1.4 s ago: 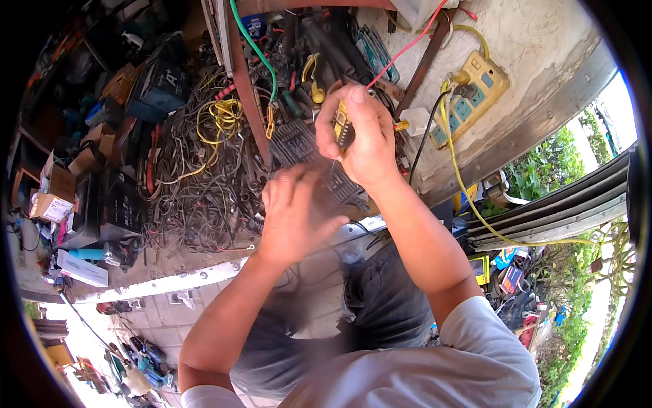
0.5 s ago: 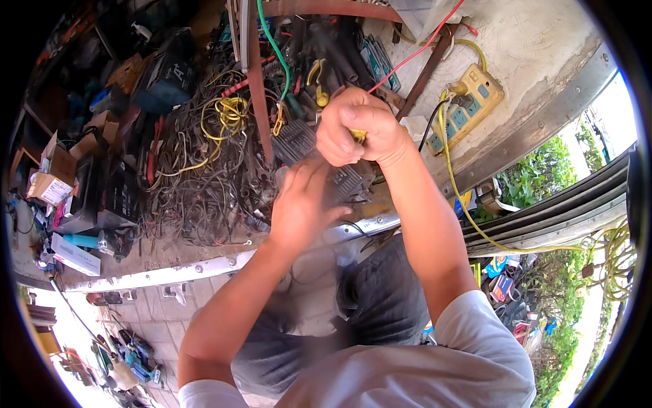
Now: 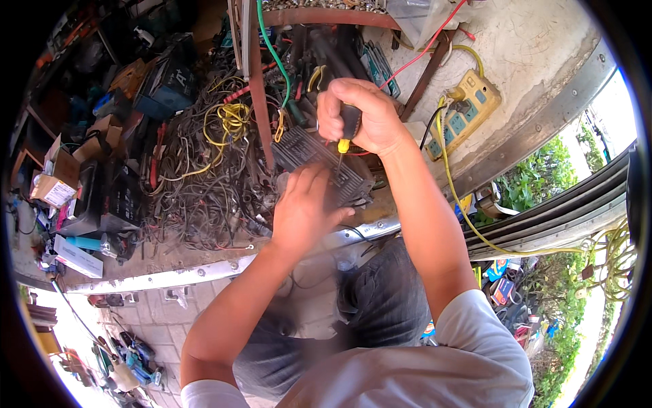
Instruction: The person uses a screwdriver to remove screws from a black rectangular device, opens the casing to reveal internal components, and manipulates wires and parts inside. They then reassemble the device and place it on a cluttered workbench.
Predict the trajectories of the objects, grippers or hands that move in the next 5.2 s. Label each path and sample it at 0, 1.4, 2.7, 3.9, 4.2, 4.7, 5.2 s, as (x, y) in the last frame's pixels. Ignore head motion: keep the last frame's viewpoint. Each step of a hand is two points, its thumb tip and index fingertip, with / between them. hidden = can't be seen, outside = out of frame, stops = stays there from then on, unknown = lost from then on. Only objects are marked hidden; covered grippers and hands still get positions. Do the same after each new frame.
yellow and black screwdriver: (347, 130) (352, 125) (330, 126) (351, 124) (348, 134) (336, 119) (346, 118)
black rectangular ribbed device: (321, 168) (330, 178) stops
left hand: (345, 209)/(327, 171) (349, 156)/(347, 150) (348, 153)/(342, 144) (352, 152)/(345, 147) (356, 154)/(344, 149) (352, 152)/(350, 145) (360, 154)/(353, 140)
right hand: (336, 80)/(334, 116) (337, 124)/(340, 111) (308, 77)/(311, 93) (334, 76)/(330, 92) (339, 82)/(332, 101) (318, 124)/(322, 114) (330, 117)/(329, 102)

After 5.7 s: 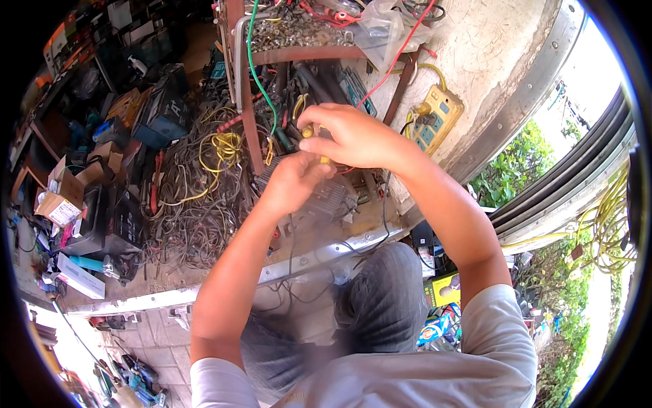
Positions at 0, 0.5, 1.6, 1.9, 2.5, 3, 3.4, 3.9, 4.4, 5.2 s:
yellow and black screwdriver: (322, 143) (319, 141) (319, 139) (319, 138) (330, 148) (340, 131) (302, 134) (294, 148) (289, 156) (277, 147)
black rectangular ribbed device: (316, 192) (316, 192) (316, 192) (316, 192) (309, 190) (307, 192) (309, 194) (314, 195) (311, 196) (299, 193)
left hand: (331, 172)/(326, 161) (327, 166)/(321, 159) (332, 165)/(328, 159) (332, 163)/(327, 158) (292, 206)/(287, 173) (295, 213)/(277, 162) (299, 212)/(276, 164) (308, 212)/(280, 167) stops
right hand: (309, 144)/(306, 128) (309, 143)/(305, 132) (307, 147)/(303, 128) (307, 150)/(303, 129) (327, 145)/(322, 124) (342, 129)/(335, 104) (302, 135)/(302, 108) (288, 144)/(288, 118) (274, 114)/(289, 148) (279, 98)/(271, 136)

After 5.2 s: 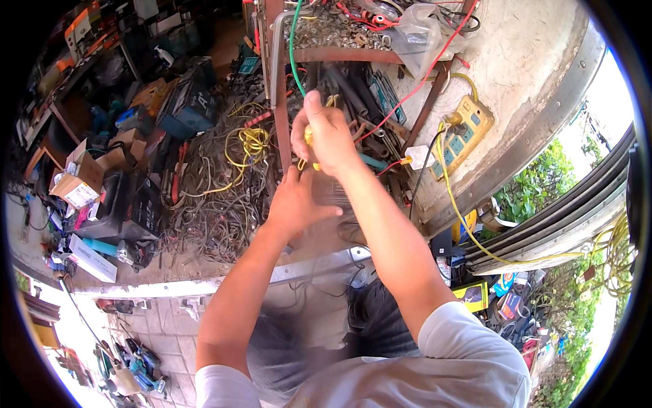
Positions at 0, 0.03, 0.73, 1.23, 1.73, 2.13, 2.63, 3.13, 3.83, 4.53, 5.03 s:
yellow and black screwdriver: (312, 146) (317, 147) (317, 153) (324, 147) (316, 147) (312, 145) (305, 143) (305, 141) (312, 133) stops
left hand: (337, 213)/(309, 170) (340, 213)/(311, 166) (339, 210)/(314, 168) (330, 163)/(331, 160) (331, 149)/(330, 135) (329, 148)/(326, 130) (319, 145)/(315, 127) (323, 142)/(317, 124) (322, 146)/(315, 131) stops
right hand: (317, 97)/(306, 135) (314, 96)/(310, 140) (300, 120)/(299, 124) (308, 115)/(305, 127) (314, 120)/(302, 116) (310, 124)/(304, 109) (307, 125)/(299, 105) (308, 126)/(298, 105) (308, 127)/(302, 102) (312, 129)/(305, 103) (309, 131)/(309, 102)

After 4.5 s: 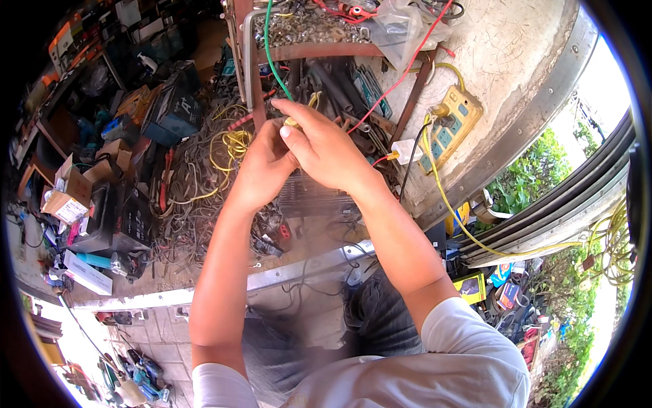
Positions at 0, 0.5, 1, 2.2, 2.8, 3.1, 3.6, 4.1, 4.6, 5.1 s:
yellow and black screwdriver: (291, 133) (290, 132) (299, 133) (300, 131) (296, 131) (291, 131) (303, 139) (293, 129) (300, 131) (309, 130)
left hand: (303, 149)/(293, 135) (300, 147)/(291, 136) (306, 146)/(295, 136) (310, 145)/(299, 139) (301, 141)/(292, 133) (299, 142)/(289, 134) (308, 144)/(295, 136) (296, 139)/(289, 132) (311, 152)/(306, 131) (317, 150)/(301, 135)
right hand: (288, 130)/(281, 104) (286, 133)/(285, 102) (284, 138)/(292, 108) (287, 131)/(293, 105) (285, 129)/(290, 107) (284, 130)/(289, 107) (289, 128)/(296, 104) stops

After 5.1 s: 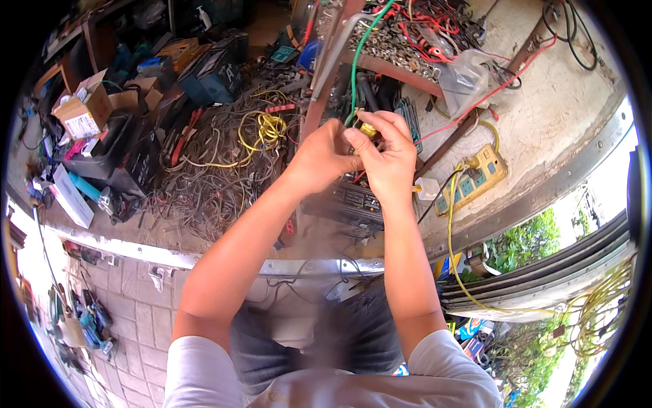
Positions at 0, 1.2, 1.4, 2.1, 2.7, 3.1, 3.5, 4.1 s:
yellow and black screwdriver: (365, 139) (356, 141) (351, 137) (406, 154) (380, 196) (332, 202) (289, 206) (237, 212)
left hand: (363, 160)/(352, 141) (347, 178)/(343, 169) (343, 179)/(331, 174) (336, 191)/(326, 183) (336, 283)/(335, 279) (315, 255)/(315, 247) (292, 291)/(291, 280) (234, 228)/(225, 223)
right hand: (350, 135)/(363, 116) (339, 140)/(355, 105) (340, 139)/(356, 102) (389, 152)/(395, 146) (370, 199)/(377, 198) (336, 255)/(340, 253) (327, 252)/(330, 248) (305, 257)/(305, 234)

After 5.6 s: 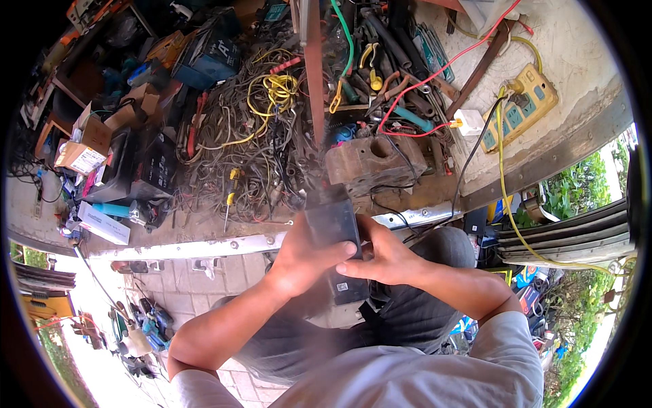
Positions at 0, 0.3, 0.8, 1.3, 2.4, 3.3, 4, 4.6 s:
black rectangular ribbed device: (336, 248) (342, 235) (349, 247) (351, 251) (337, 227) (350, 233) (314, 242) (310, 240)
left hand: (350, 247)/(334, 213) (353, 238)/(338, 205) (346, 238)/(348, 214) (344, 236)/(340, 211) (346, 238)/(339, 193) (357, 246)/(350, 204) (295, 213)/(316, 208) (242, 189)/(269, 193)
right hand: (342, 267)/(336, 225) (345, 262)/(340, 215) (349, 257)/(341, 218) (354, 259)/(344, 217) (352, 255)/(342, 206) (358, 259)/(346, 218) (323, 258)/(316, 221) (321, 241)/(313, 218)

